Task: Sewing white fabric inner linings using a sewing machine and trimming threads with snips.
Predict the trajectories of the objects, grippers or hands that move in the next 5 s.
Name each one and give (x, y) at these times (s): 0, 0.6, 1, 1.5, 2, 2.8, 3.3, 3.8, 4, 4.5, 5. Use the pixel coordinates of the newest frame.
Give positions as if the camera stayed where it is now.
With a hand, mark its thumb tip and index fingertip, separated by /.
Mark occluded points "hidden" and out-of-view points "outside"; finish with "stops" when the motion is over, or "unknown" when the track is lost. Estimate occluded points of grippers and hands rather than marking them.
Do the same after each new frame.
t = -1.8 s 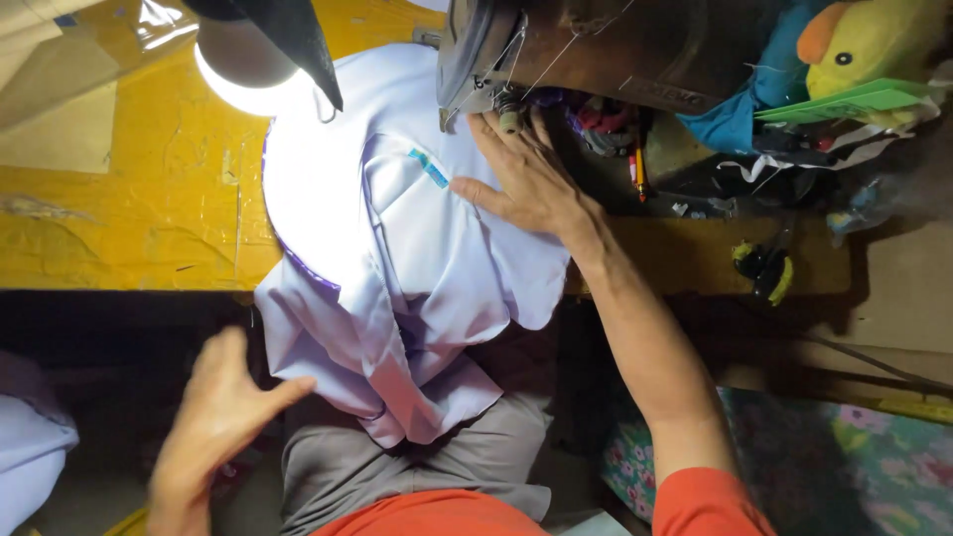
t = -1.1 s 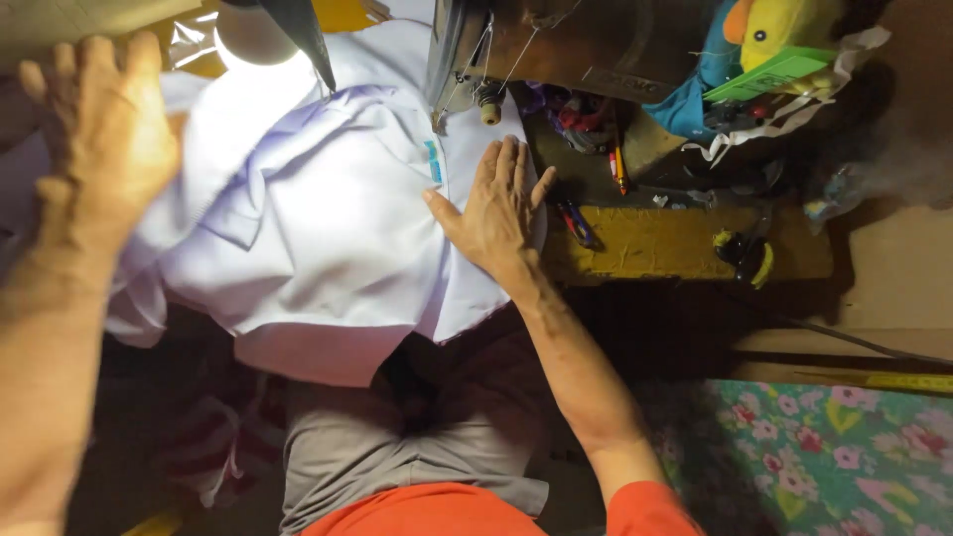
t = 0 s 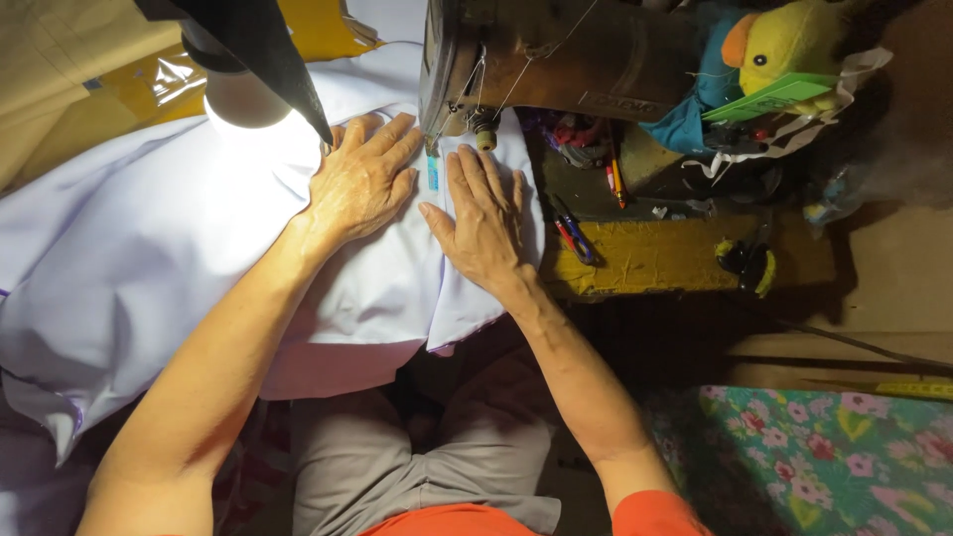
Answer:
white fabric garment: (261, 238) (259, 234) (255, 228) (297, 212) stops
tiny white tag: (660, 211) (660, 211) (660, 211) (660, 211) (660, 211) (660, 211) (660, 211) (649, 208) (654, 208) (636, 232) (607, 270)
left hand: (410, 171)/(420, 133) (413, 169)/(421, 131) (415, 171)/(422, 133) (461, 237)/(475, 213) (515, 339)/(531, 323) (515, 368)/(531, 355) (495, 373)/(510, 360) (498, 377)/(511, 364) (499, 377)/(512, 363) (505, 375)/(519, 363) (596, 263)/(591, 269)
right hand: (420, 206)/(451, 159) (422, 203)/(452, 157) (450, 215)/(465, 179) (571, 232)/(579, 224) (700, 255)/(702, 246) (658, 210)/(663, 205) (670, 209)/(663, 203) (651, 204)/(653, 210) (659, 209)/(655, 213) (667, 205)/(664, 213) (615, 259)/(608, 263)

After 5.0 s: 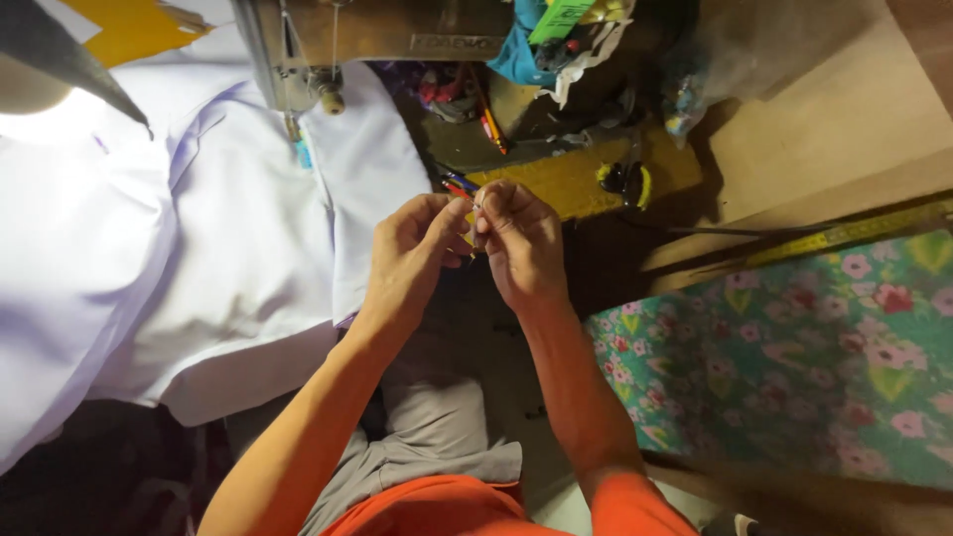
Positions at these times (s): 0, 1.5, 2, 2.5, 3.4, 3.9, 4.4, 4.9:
tiny white tag: (478, 207) (398, 245) (399, 249) (395, 260) (393, 265) (388, 263) (387, 271) (390, 280)
left hand: (464, 202)/(468, 212) (399, 247)/(402, 254) (372, 261)/(377, 260) (398, 269)/(404, 265) (393, 265)/(396, 267) (390, 273)/(395, 271) (394, 277)/(397, 275) (391, 278)/(394, 280)
right hand: (486, 196)/(482, 203) (410, 243)/(415, 255) (412, 247)/(417, 254) (408, 258)/(412, 258) (410, 266)/(415, 272) (407, 263)/(412, 268) (400, 273)/(408, 279) (403, 283)/(414, 264)

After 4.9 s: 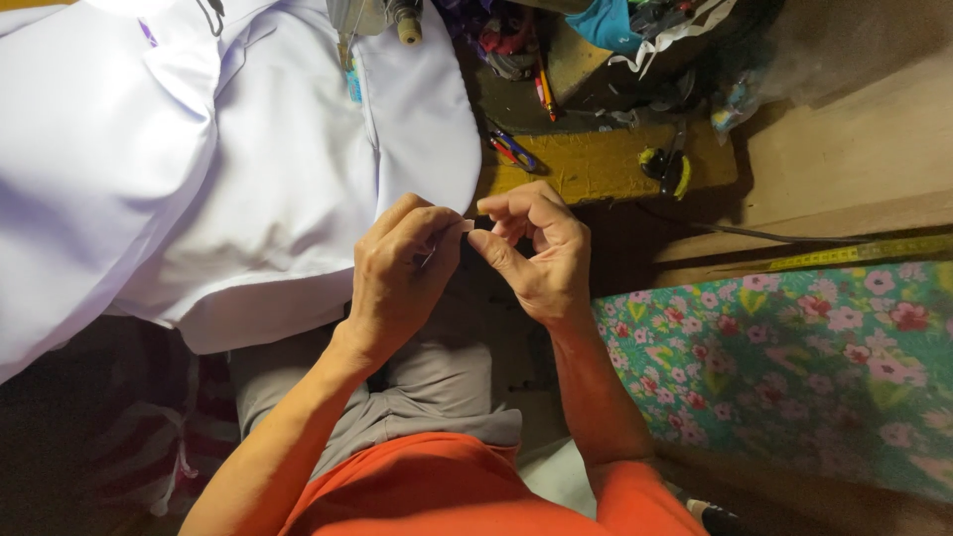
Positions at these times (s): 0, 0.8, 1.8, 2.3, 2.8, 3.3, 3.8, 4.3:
tiny white tag: (468, 225) (463, 260) (455, 253) (450, 252) (440, 250) (406, 207) hidden hidden
left hand: (456, 224)/(460, 227) (458, 256)/(460, 263) (443, 251)/(447, 259) (445, 258)/(443, 262) (438, 258)/(436, 259) (401, 207)/(398, 208) (323, 73)/(324, 82) (315, 85)/(320, 95)
right hand: (468, 231)/(481, 214) (485, 256)/(460, 265) (459, 252)/(464, 259) (458, 251)/(460, 263) (445, 252)/(450, 255) (430, 213)/(435, 213) (371, 123)/(371, 99) (374, 132)/(372, 110)

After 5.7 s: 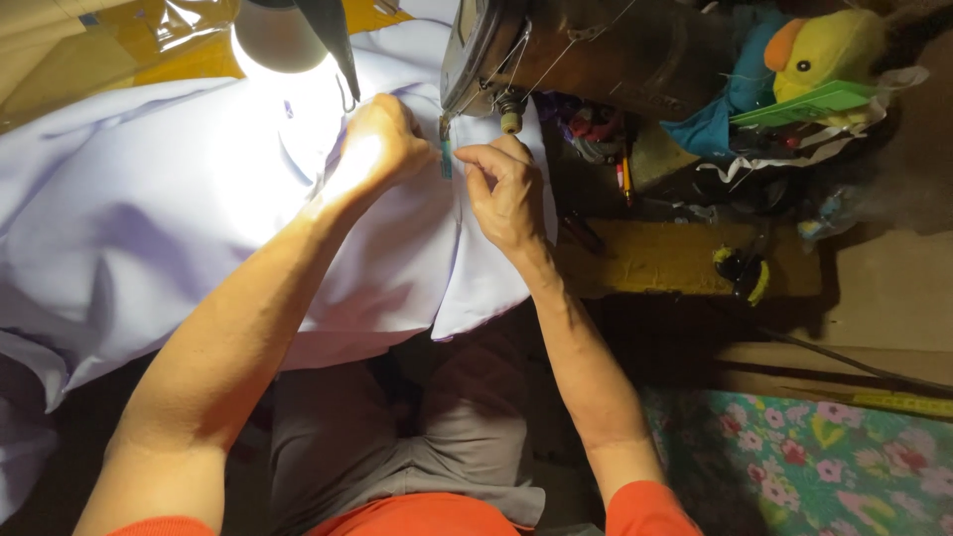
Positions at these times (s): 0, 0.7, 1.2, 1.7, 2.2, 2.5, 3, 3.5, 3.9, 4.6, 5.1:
white fabric garment: (280, 216) (280, 216) (272, 214) (256, 217) (247, 216) (248, 220) (256, 216) (250, 211) (252, 211) (260, 211) (263, 213)
left hand: (422, 156)/(417, 158) (430, 137)/(423, 147) (406, 169)/(420, 169) (400, 157)/(420, 166) (401, 156)/(418, 166) (399, 157)/(416, 166) (407, 162)/(412, 170) stops
right hand: (476, 167)/(457, 157) (461, 168)/(435, 162) (463, 164)/(458, 153) (449, 158)/(450, 172) (452, 157)/(453, 163) (458, 153)/(455, 153) (443, 162)/(447, 167) (453, 156)/(456, 160) (452, 160)/(453, 162) (468, 168)/(439, 158) (463, 164)/(452, 152)

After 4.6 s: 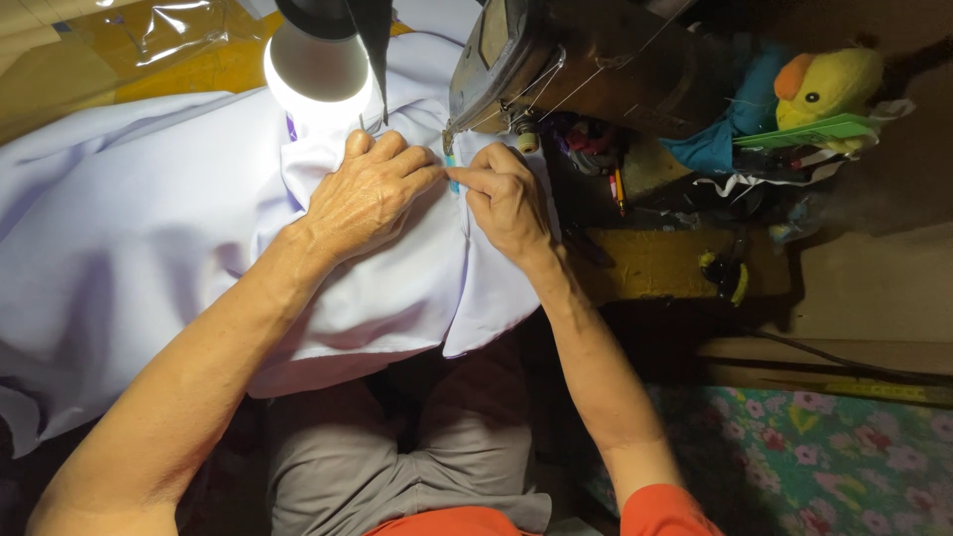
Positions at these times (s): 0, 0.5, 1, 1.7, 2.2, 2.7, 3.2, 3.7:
white fabric garment: (280, 238) (282, 240) (277, 238) (281, 238) (289, 238) (280, 257) (285, 297) (285, 297)
left hand: (420, 181)/(431, 179) (419, 181)/(438, 178) (409, 177)/(440, 179) (419, 183)/(437, 177) (413, 186)/(438, 175) (413, 193)/(449, 173) (473, 290)/(510, 253) (486, 438)/(544, 394)
right hand: (477, 184)/(448, 174) (472, 180)/(460, 168) (443, 176)/(455, 182) (474, 181)/(461, 172) (484, 195)/(456, 178) (569, 333)/(564, 312) (515, 463)/(521, 433) (482, 494)/(524, 449)

